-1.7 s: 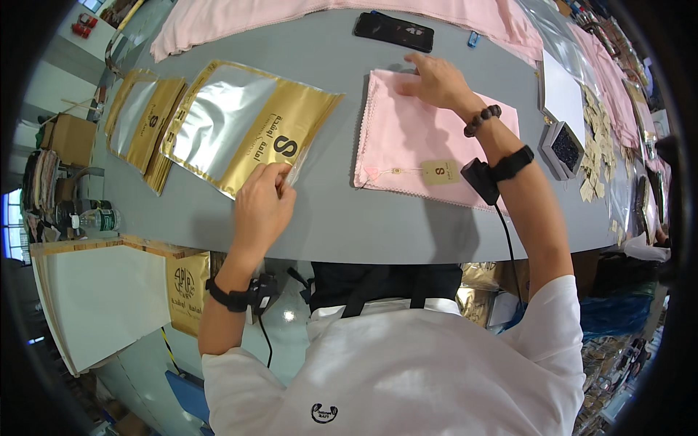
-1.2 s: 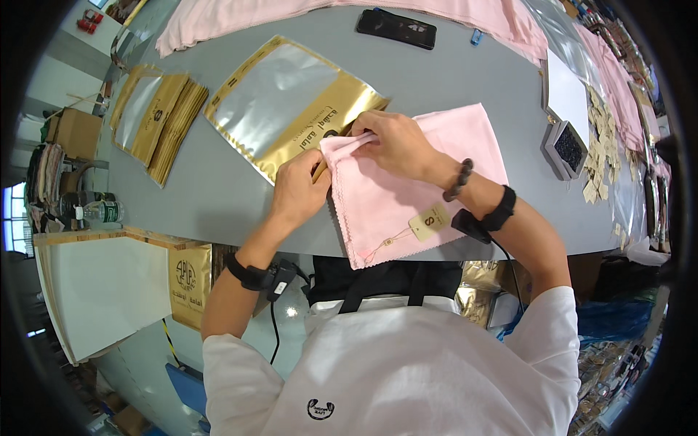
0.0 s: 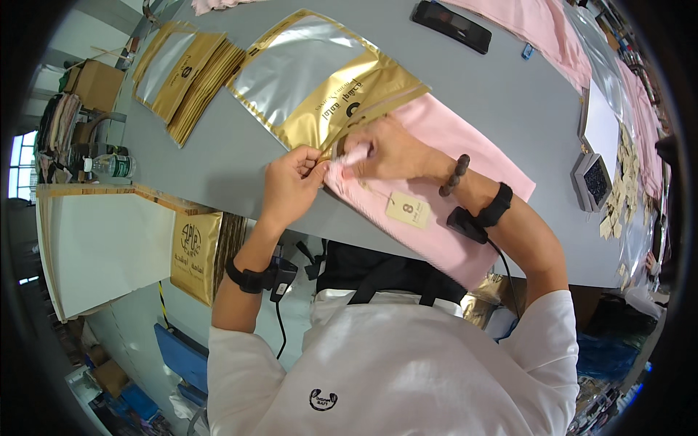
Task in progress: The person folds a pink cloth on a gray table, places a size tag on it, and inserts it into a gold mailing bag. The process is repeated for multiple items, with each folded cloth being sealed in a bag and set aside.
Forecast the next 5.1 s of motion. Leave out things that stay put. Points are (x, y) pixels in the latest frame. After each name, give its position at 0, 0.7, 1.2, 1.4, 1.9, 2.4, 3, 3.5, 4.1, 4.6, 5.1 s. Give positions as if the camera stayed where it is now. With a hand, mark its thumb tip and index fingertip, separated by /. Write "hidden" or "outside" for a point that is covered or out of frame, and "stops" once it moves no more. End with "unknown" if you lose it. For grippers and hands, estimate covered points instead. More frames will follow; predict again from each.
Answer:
pink cloth: (431, 191) (421, 191) (403, 208) (401, 211) (412, 213) (395, 192) (382, 176) (389, 172) (389, 144) (348, 76) (353, 132)
gold bag with clear window: (322, 87) (304, 120) (270, 180) (279, 170) (355, 96) (316, 99) (304, 101) (324, 101) (341, 66) (338, 88) (344, 169)
left hand: (329, 165)/(325, 161) (344, 98)/(339, 92) (334, 108)/(333, 108) (360, 121)/(354, 119) (358, 187)/(354, 179) (348, 185)/(340, 181) (350, 188)/(344, 185) (326, 199)/(320, 198) (367, 187)/(361, 178) (373, 185)/(374, 167) (330, 256)/(328, 246)
right hand: (346, 176)/(346, 151) (333, 173)/(325, 146) (311, 222)/(299, 210) (332, 232)/(320, 223) (357, 157)/(355, 142) (368, 145)/(368, 129) (365, 141)/(361, 114) (411, 243)/(395, 204) (452, 205)/(417, 172) (408, 154)/(377, 132) (423, 264)/(426, 267)

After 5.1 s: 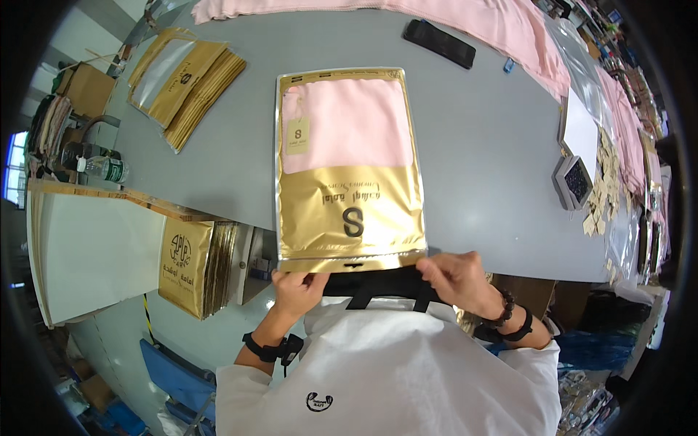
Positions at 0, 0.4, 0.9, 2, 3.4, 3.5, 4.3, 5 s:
gold bag with clear window: (349, 169) (339, 178) (331, 179) (296, 214) (182, 261) stops
left hand: (326, 262)/(324, 251) (354, 298)/(353, 288) (336, 259)/(338, 252) (286, 248)/(287, 237) (162, 219)/(178, 214) (162, 205)/(179, 201) (437, 33)/(434, 37) (457, 8)/(451, 6)
right hand: (419, 264)/(420, 268) (384, 267)/(393, 287) (381, 270)/(387, 285) (381, 307)/(363, 277) (481, 55)/(482, 59) (482, 49)/(483, 51) (492, 20)/(493, 24) (478, 23)/(482, 17)

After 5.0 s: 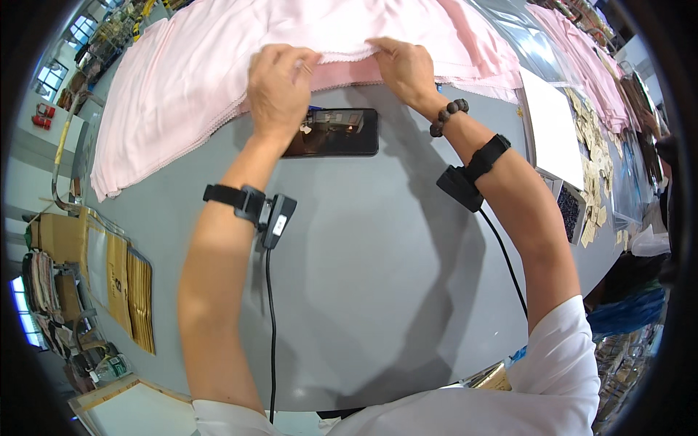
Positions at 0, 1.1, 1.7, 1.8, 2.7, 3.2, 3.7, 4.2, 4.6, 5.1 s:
pink cloth: (305, 38) (274, 59) (236, 124) (255, 136) (469, 264) (328, 269) outside (342, 292) (336, 264) (339, 323)
left hand: (323, 58)/(315, 59) (196, 97)/(198, 93) (103, 207)/(104, 205) (106, 192)/(109, 187) (147, 270)/(139, 248) unknown
right hand: (367, 54)/(369, 38) (615, 173)/(612, 153) (629, 166)/(624, 153) (597, 166)/(590, 145) unknown

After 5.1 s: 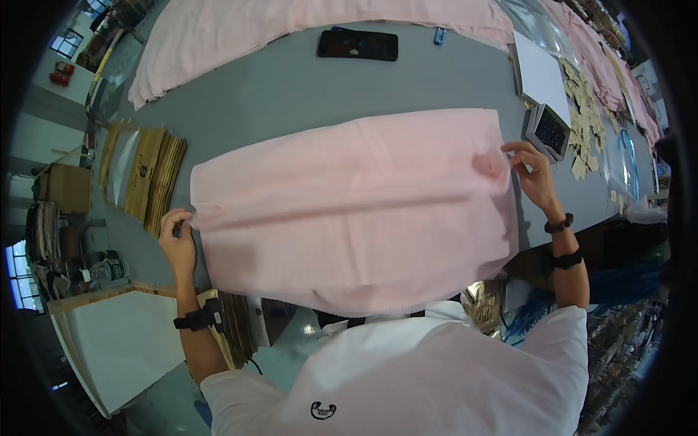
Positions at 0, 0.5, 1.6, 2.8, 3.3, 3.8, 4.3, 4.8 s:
pink cloth: (354, 207) (354, 212) (356, 189) (362, 188) stops
white paper sheet: hidden hidden hidden (542, 75) (540, 68) (329, 133) (277, 203) (277, 203)
left hand: (181, 215)/(180, 205) (207, 201)/(203, 207) (199, 240)/(192, 233) (204, 241)/(194, 235) (204, 242)/(195, 235) (218, 218)/(237, 209) (216, 242)/(215, 236) (204, 218)/(218, 211)
right hand: (514, 160)/(507, 153) (474, 124)/(477, 98) (496, 199)/(497, 192) (519, 83)/(529, 85) (533, 84)/(537, 88) (434, 193)/(416, 188) (508, 185)/(521, 175) (371, 150)/(364, 140)

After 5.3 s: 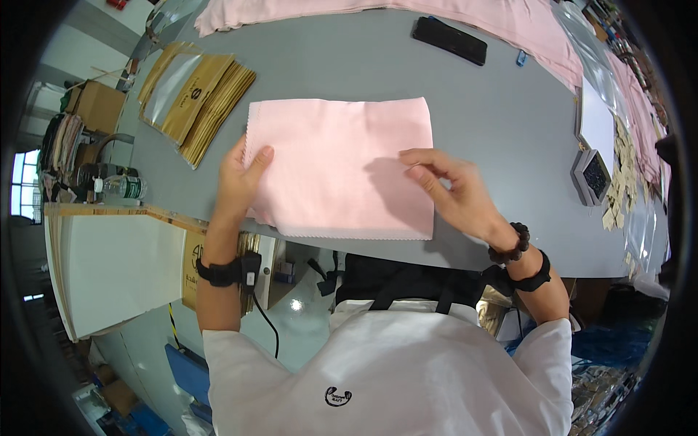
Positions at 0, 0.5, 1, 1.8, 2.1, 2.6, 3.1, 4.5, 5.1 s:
pink cloth: (340, 169) (327, 164) (333, 164) (441, 163) stops
tan size tag with string: hidden hidden hidden hidden (606, 214) (619, 191) (501, 173) (514, 175) (514, 175)
small black safety pin: hidden hidden hidden hidden hidden hidden hidden (471, 185) (434, 202)
left hand: (271, 150)/(271, 138) (258, 165)/(248, 139) (262, 173)/(248, 144) (364, 179)/(354, 143) (372, 177)/(359, 139) (371, 177)/(360, 140) (372, 176)/(362, 139) (454, 201)/(453, 192) (425, 207)/(424, 205)
right hand: (413, 174)/(401, 161) (416, 115)/(417, 100) (406, 116)/(407, 101) (596, 171)/(594, 169) (604, 211)/(611, 212) (623, 194)/(623, 189) (509, 168)/(508, 156) (484, 192)/(479, 192) (446, 216)/(454, 212)

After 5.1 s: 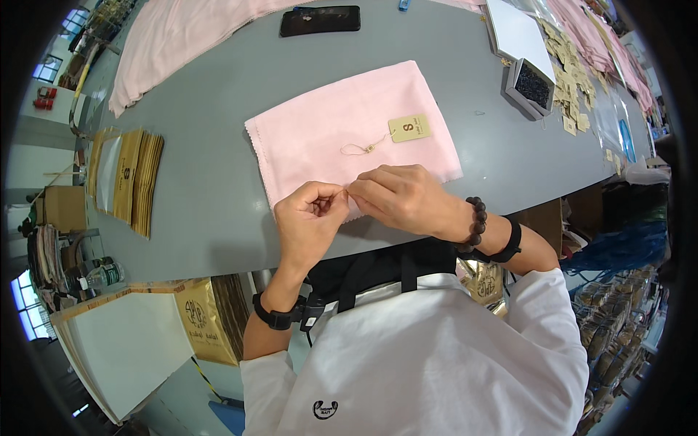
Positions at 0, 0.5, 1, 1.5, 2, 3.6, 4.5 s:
small black safety pin: (346, 189) (345, 193) (338, 188) (334, 168) (326, 162) (314, 177) (331, 168)
left hand: (342, 196)/(341, 194) (341, 198)/(341, 194) (330, 192)/(329, 188) (327, 175)/(325, 172) (319, 169)/(317, 167) (307, 185)/(305, 184) (319, 176)/(317, 175)
right hand: (360, 198)/(366, 191) (351, 201)/(354, 192) (442, 114)/(437, 96) (449, 111)/(449, 101) (353, 159)/(355, 154) (460, 88)/(461, 76) (344, 166)/(345, 160)

